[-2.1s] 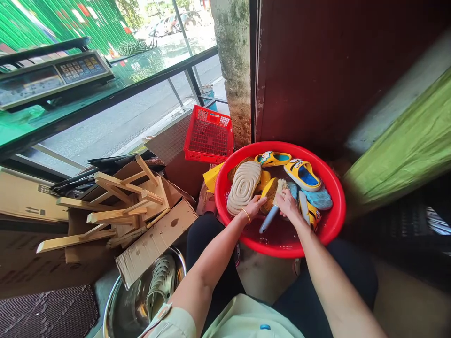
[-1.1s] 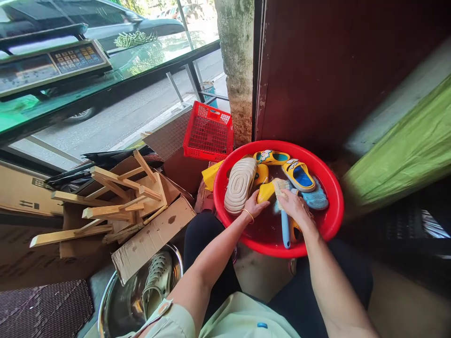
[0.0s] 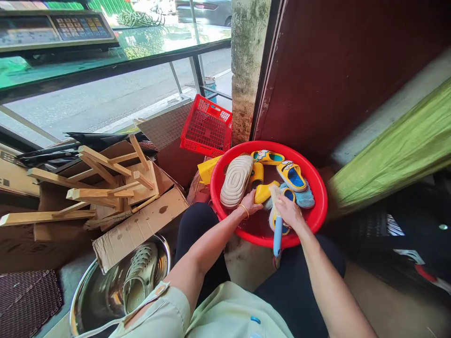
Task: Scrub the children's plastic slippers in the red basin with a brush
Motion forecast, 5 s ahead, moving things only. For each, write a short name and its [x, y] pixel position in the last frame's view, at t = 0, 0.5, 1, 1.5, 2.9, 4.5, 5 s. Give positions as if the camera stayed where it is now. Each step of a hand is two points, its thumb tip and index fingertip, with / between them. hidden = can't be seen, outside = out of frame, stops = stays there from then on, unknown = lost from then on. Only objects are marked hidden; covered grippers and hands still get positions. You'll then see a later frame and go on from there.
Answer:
scrub brush with blue handle: [278, 221] [289, 220] [283, 215] [284, 216] [281, 221] stops
yellow children's slipper: [266, 192] [265, 188] [262, 190] [263, 190] [263, 198] [260, 214] [258, 214]
left hand: [262, 208]/[258, 191] [261, 202]/[255, 190] [260, 202]/[258, 191] [262, 199]/[257, 189] [266, 215]/[265, 192] [263, 197]/[262, 204] [258, 192]/[259, 204]

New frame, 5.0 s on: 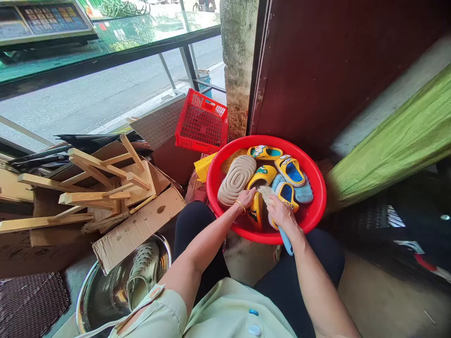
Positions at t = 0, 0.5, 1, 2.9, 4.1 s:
scrub brush with blue handle: [277, 219] [274, 220] [275, 220] [284, 243] [283, 227]
yellow children's slipper: [256, 210] [258, 210] [260, 209] [265, 206] [265, 206]
right hand: [271, 206]/[268, 197] [268, 206]/[265, 197] [268, 207]/[264, 198] [271, 225]/[264, 218] [277, 209]/[273, 201]

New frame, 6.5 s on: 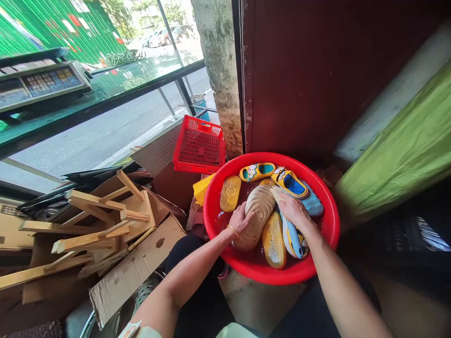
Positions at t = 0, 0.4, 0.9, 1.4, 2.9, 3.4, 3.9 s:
scrub brush with blue handle: [288, 219] [286, 217] [288, 219] [272, 247] [280, 203] [275, 228] [276, 236]
cream clog with ridged sole: [254, 217] [254, 215] [252, 214] [248, 212] [253, 201] [245, 198] [255, 205]
left hand: [254, 213]/[251, 204] [252, 216]/[249, 204] [251, 208]/[250, 201] [243, 199]/[244, 207] [242, 202]/[251, 204] [234, 192]/[248, 197] [245, 202]/[254, 206]
right hand: [280, 201]/[276, 196] [279, 200]/[275, 194] [279, 201]/[276, 194] [259, 231]/[250, 218] [272, 198]/[270, 186] [265, 216]/[258, 206] [262, 213]/[259, 215]

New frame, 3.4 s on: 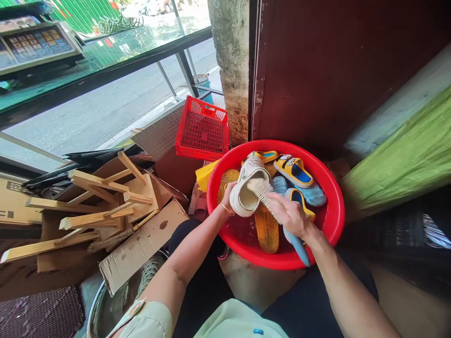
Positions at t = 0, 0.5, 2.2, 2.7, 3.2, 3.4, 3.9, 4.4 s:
scrub brush with blue handle: [280, 218] [279, 224] [290, 213] [289, 222] [277, 207] [294, 200] [295, 201] [296, 205]
cream clog with ridged sole: [249, 186] [259, 193] hidden [258, 197] [262, 192] [260, 190] [264, 191] [264, 191]
left hand: [239, 179]/[253, 185] [250, 190]/[259, 195] unknown
right hand: [271, 205]/[264, 195] [267, 201]/[263, 204] [277, 200]/[272, 192] [280, 197]/[275, 191] [268, 197]/[263, 187] [285, 190]/[282, 181] [286, 188]/[284, 179] [286, 192]/[284, 184]

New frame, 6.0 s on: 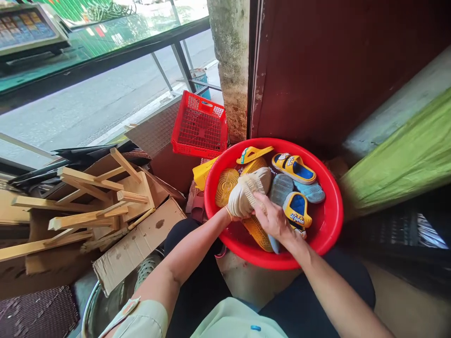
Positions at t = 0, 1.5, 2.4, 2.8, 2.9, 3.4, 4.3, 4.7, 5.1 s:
scrub brush with blue handle: [262, 216] [251, 218] [278, 205] [272, 215] [271, 223] [270, 213] [294, 221] [282, 214] [283, 206]
cream clog with ridged sole: [249, 192] [245, 182] [247, 190] [250, 197] [248, 198] [249, 204] [254, 192] [252, 196] [255, 198]
left hand: [250, 194]/[258, 203] [222, 173]/[224, 177] [239, 188]/[237, 187] [244, 208]/[237, 197] [247, 201]/[238, 195] [254, 201]/[246, 195] [253, 196]/[247, 184] [252, 194]/[245, 179] [261, 203]/[247, 183]
right hand: [258, 207]/[252, 193] [246, 210]/[240, 197] [277, 193]/[276, 184] [267, 198]/[265, 189] [262, 206]/[258, 196] [264, 199]/[260, 189] [284, 196]/[283, 187] [279, 197]/[278, 194] [282, 189]/[282, 181]

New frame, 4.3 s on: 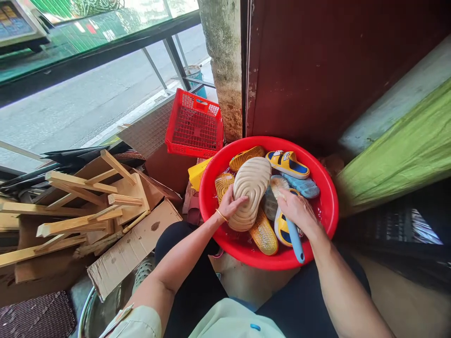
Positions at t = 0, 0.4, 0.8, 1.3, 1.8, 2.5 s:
scrub brush with blue handle: [289, 221] [278, 213] [279, 206] [271, 214] [288, 219] [275, 205]
left hand: [248, 197]/[242, 185] [248, 194]/[240, 179] [257, 203]/[242, 183] [256, 211]/[248, 183] [253, 211]/[250, 182] [257, 213]/[252, 184]
right hand: [279, 195]/[278, 186] [274, 197]/[273, 193] [277, 189]/[277, 180] [264, 196]/[263, 185] [278, 200]/[277, 191] [272, 191]/[270, 182]

